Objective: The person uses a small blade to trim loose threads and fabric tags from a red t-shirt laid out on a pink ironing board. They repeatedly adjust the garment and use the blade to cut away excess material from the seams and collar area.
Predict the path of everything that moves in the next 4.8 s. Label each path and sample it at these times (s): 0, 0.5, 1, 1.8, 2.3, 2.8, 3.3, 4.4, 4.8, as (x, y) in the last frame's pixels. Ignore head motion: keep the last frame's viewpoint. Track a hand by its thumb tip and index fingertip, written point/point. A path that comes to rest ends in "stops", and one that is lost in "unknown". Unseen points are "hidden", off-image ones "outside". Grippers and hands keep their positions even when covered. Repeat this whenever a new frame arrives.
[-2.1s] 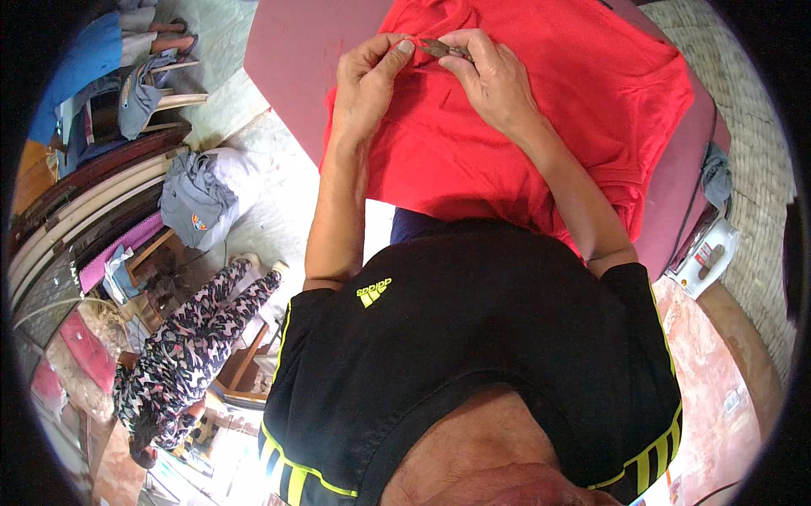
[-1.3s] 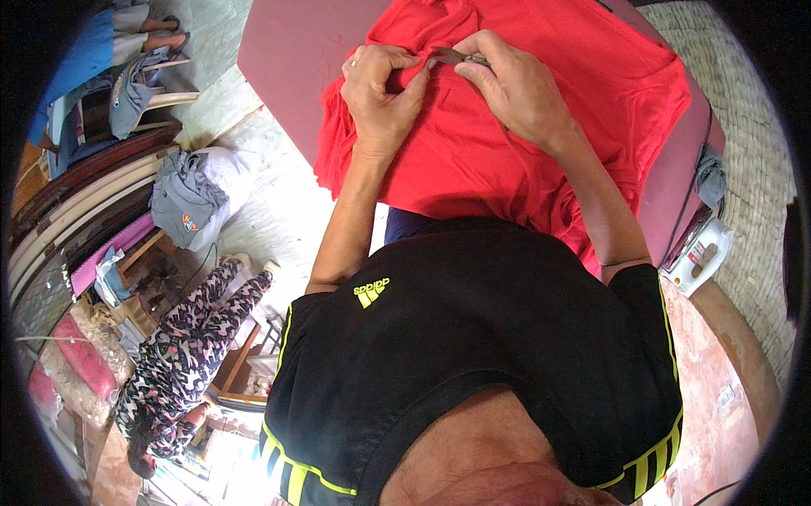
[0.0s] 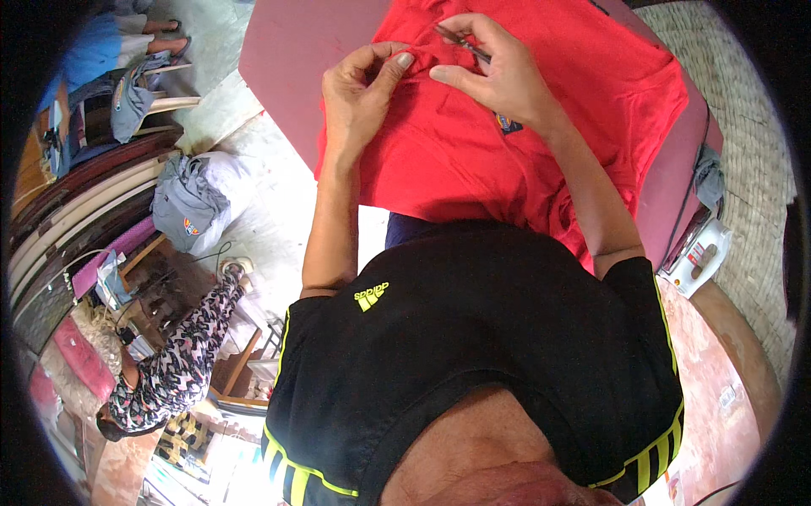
small metal thread snips: (465, 44) (465, 34) (476, 38) (497, 50) (491, 57) (485, 100) (495, 114) (568, 195) (540, 228)
red sleeveless shirt with black label: (444, 133) (437, 126) (444, 140) (447, 137) (441, 130) (436, 136) (425, 133) (480, 156) (475, 169)
left hand: (406, 59)/(405, 50) (398, 49)/(400, 32) (414, 55)/(417, 42) (361, 45)/(353, 34) (413, 53)/(417, 39) (413, 109)/(400, 102) (369, 50)/(378, 44) (352, 31)/(361, 25) (371, 84)/(377, 63)
right hand: (438, 52)/(443, 27) (439, 43)/(441, 23) (446, 52)/(434, 40) (468, 62)/(459, 45) (455, 61)/(457, 37) (472, 91)/(475, 77) (479, 107)/(480, 93) (558, 210)/(575, 182) (533, 223)/(545, 217)

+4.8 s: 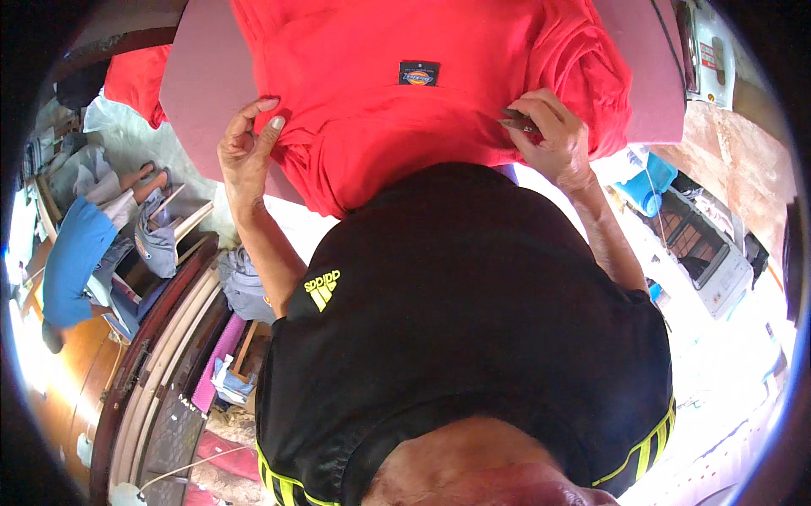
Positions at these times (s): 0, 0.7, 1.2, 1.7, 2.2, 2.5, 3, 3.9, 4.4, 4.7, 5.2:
small metal thread snips: (520, 121) (444, 68) (448, 62) (445, 56) (434, 62) (438, 66) (438, 114) (427, 82) (433, 83) (420, 86) (413, 87)
red sleeveless shirt with black label: (412, 114) (415, 122) (416, 117) (416, 117) (411, 117) (411, 120) (410, 122) (419, 121) (416, 122) (415, 124) (416, 131)
left hand: (283, 117)/(273, 100) (387, 94)/(383, 65) (397, 84)/(395, 70) (380, 76)/(381, 65) (359, 64)/(367, 54) (385, 84)/(394, 60) (392, 82)/(407, 66) (396, 76)/(402, 69) (386, 65)/(389, 62) (385, 65)/(387, 64) (367, 78)/(370, 77)
right hand: (511, 122)/(515, 108) (427, 79)/(430, 65) (439, 69)/(436, 53) (443, 64)/(435, 46) (432, 75)/(430, 54) (434, 75)/(434, 58) (441, 110)/(433, 92) (439, 87)/(435, 77) (443, 91)/(436, 78) (433, 95)/(425, 80) (425, 94)/(417, 81)

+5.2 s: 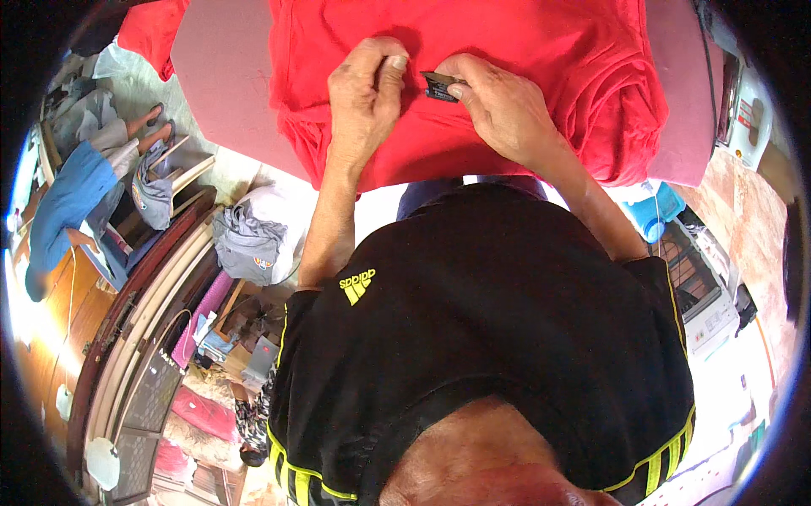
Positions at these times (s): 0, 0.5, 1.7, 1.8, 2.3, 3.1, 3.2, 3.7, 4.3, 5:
small metal thread snips: (442, 80) (459, 123) (591, 77) (588, 97) (571, 96) (561, 132) (562, 138) (590, 121) (591, 57) (601, 124)
red sleeveless shirt with black label: (437, 126) (434, 130) (461, 111) (466, 112) (463, 110) (445, 112) (448, 110) (445, 103) (502, 111) (509, 111)
left hand: (396, 62)/(399, 62) (389, 89)/(387, 76) (404, 80)/(400, 74) (393, 83)/(388, 77) (412, 70)/(412, 60) (315, 113)/(299, 101) (330, 106)/(316, 92) (309, 88)/(302, 79) (547, 89)/(543, 73) (522, 90)/(529, 71)
right hand: (454, 89)/(447, 74) (464, 132)/(454, 110) (565, 83)/(553, 80) (558, 95)/(550, 91) (541, 97)/(542, 95) (541, 147)/(550, 123) (543, 147)/(550, 126) (566, 116)/(565, 103) (568, 65)/(558, 46) (571, 120)/(580, 99)

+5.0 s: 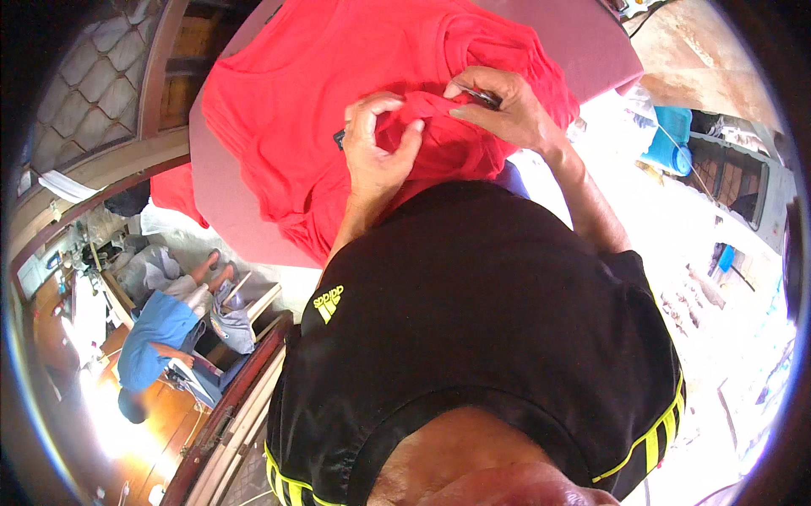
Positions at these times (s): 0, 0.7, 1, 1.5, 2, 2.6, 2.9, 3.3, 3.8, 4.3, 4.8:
small metal thread snips: (480, 96) (500, 95) (493, 112) (547, 148) (389, 42) outside outside outside outside outside outside
red sleeveless shirt with black label: (431, 142) (414, 145) (410, 147) (384, 143) (404, 141) stops
red sleeveless shirt with black label: (336, 57) (336, 57) (336, 57) (336, 57) (336, 57) (353, 57) (351, 58) (365, 73) (342, 68) (358, 50) (380, 51)
left hand: (412, 122)/(397, 106) (362, 118)/(356, 113) (353, 146)/(352, 127) (321, 239)/(315, 221) (311, 96)/(300, 89) (301, 4)/(288, 2) (252, 5)/(253, 5) (322, 45)/(311, 32) (265, 72)/(256, 74) outside outside
right hand: (454, 114)/(446, 94) (468, 110)/(469, 84) (472, 118)/(471, 97) (528, 170)/(520, 146) (378, 53)/(376, 39) outside outside outside outside outside outside

